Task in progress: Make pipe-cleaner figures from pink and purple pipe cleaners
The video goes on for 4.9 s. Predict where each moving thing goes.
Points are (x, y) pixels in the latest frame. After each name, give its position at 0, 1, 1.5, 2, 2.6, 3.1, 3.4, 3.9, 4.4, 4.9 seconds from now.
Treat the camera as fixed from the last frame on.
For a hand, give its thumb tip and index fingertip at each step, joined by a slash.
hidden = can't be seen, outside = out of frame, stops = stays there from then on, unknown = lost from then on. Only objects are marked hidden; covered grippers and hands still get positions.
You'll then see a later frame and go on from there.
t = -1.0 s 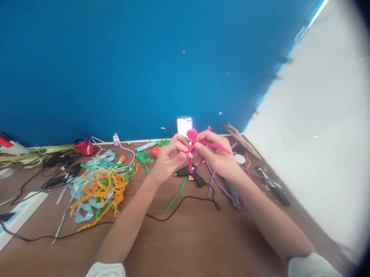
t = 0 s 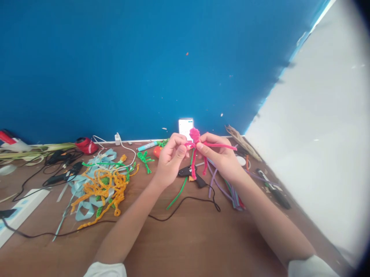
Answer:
left hand: (186, 146)/(186, 150) (194, 156)/(200, 152) (192, 155)/(198, 152) (184, 150)/(184, 156) (190, 149)/(188, 142) (183, 152)/(190, 146) (182, 146)/(184, 149) (186, 144)/(187, 154) (185, 148)/(186, 147) (186, 150)/(190, 149)
right hand: (196, 145)/(197, 150) (201, 144)/(205, 154) (199, 143)/(202, 153) (194, 148)/(196, 153) (198, 144)/(198, 148) (194, 145)/(194, 155) (194, 146)/(195, 151) (197, 146)/(193, 146) (195, 145)/(201, 157) (197, 143)/(203, 154)

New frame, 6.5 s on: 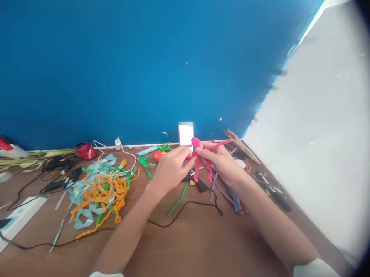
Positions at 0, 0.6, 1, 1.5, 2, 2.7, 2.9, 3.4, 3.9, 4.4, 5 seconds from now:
pink pipe-cleaner figure: (198, 151) (207, 146) (203, 151) (205, 149) (202, 152) (202, 151) (201, 151) (197, 151) (201, 150) (198, 150) (202, 151)
left hand: (194, 157)/(189, 164) (196, 162)/(204, 158) (197, 163)/(198, 166) (196, 159)/(201, 160) (194, 156)/(196, 162) (190, 156)/(194, 151) (191, 154)/(193, 149) (189, 149)/(187, 162) (192, 154)/(193, 148) (189, 153)/(188, 160) (194, 155)/(192, 152)
right hand: (196, 148)/(202, 158) (203, 143)/(211, 153) (200, 147)/(204, 157) (202, 147)/(207, 158) (201, 150)/(201, 159) (201, 149)/(205, 160) (200, 149)/(206, 161) (196, 152)/(198, 159) (200, 149)/(204, 158) (197, 151)/(199, 159) (201, 152)/(201, 156)

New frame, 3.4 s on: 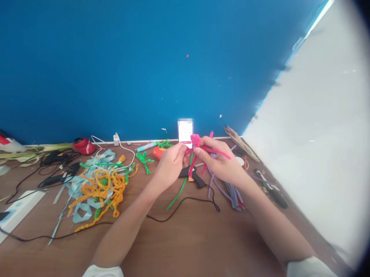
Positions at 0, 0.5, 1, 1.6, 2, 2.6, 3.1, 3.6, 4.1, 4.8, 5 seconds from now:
pink pipe-cleaner figure: (195, 147) (200, 146) (196, 146) (201, 147) (199, 147) (200, 147) (201, 146) (199, 149) (203, 146) stops
left hand: (188, 145)/(185, 158) (191, 150)/(191, 144) (187, 149)/(186, 156) (192, 151)/(191, 148) (186, 151)/(190, 149) (189, 146)/(188, 161) (191, 154)/(194, 150) (192, 149)/(184, 161) (190, 151)/(192, 148) (188, 150)/(189, 151) (187, 150)/(190, 151)
right hand: (195, 148)/(197, 155) (199, 145)/(202, 154) (195, 147)/(198, 155) (200, 148)/(200, 152) (198, 148)/(202, 157) (199, 149)/(197, 153) (199, 146)/(205, 157) (197, 153)/(195, 155) (201, 144)/(208, 156) stops

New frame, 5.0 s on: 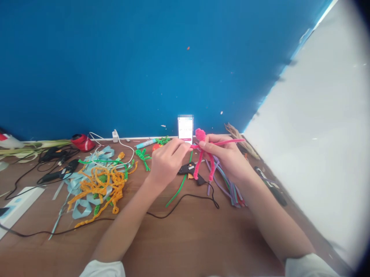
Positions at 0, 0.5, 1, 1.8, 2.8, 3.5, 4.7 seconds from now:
pink pipe-cleaner figure: (202, 144) (200, 145) (199, 145) (196, 147) (203, 143) (201, 148) (189, 140)
left hand: (187, 147)/(189, 148) (188, 147)/(189, 145) (185, 146)/(184, 153) (181, 159)/(185, 166) (188, 152)/(191, 149) (193, 151)/(182, 160) (189, 145)/(188, 144)
right hand: (200, 142)/(207, 154) (197, 143)/(204, 154) (197, 144)/(206, 155) (194, 147)/(198, 156) (199, 141)/(206, 153) (198, 150)/(200, 152) (204, 135)/(203, 146)

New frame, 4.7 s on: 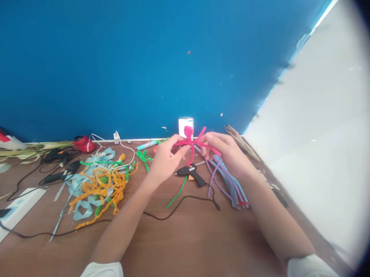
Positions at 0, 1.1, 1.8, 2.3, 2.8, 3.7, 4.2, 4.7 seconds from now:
pink pipe-cleaner figure: (190, 142) (184, 145) (186, 145) (185, 146) (184, 145) (187, 145) (185, 144) (190, 147)
left hand: (190, 146)/(189, 145) (189, 141)/(192, 158) (193, 144)/(190, 157) (190, 145)/(187, 155) (190, 142)/(184, 159) (190, 146)/(190, 151) (194, 143)/(188, 159) (192, 150)/(191, 153)
right hand: (205, 136)/(204, 147) (202, 141)/(199, 129) (194, 146)/(193, 151) (192, 145)/(194, 150) (193, 149)/(191, 148) (197, 139)/(201, 149) (197, 149)/(190, 148) (194, 146)/(196, 152)

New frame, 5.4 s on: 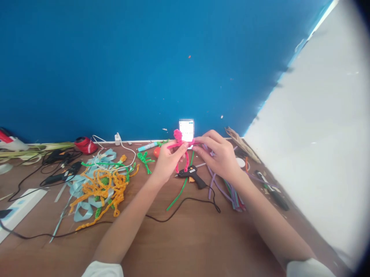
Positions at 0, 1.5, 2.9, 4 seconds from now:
left hand: (189, 143)/(188, 147) (190, 142)/(187, 153) (193, 146)/(190, 155) (194, 148)/(192, 154)
right hand: (197, 146)/(193, 142) (196, 151)/(190, 147) (194, 147)/(199, 157) (195, 150)/(197, 156)

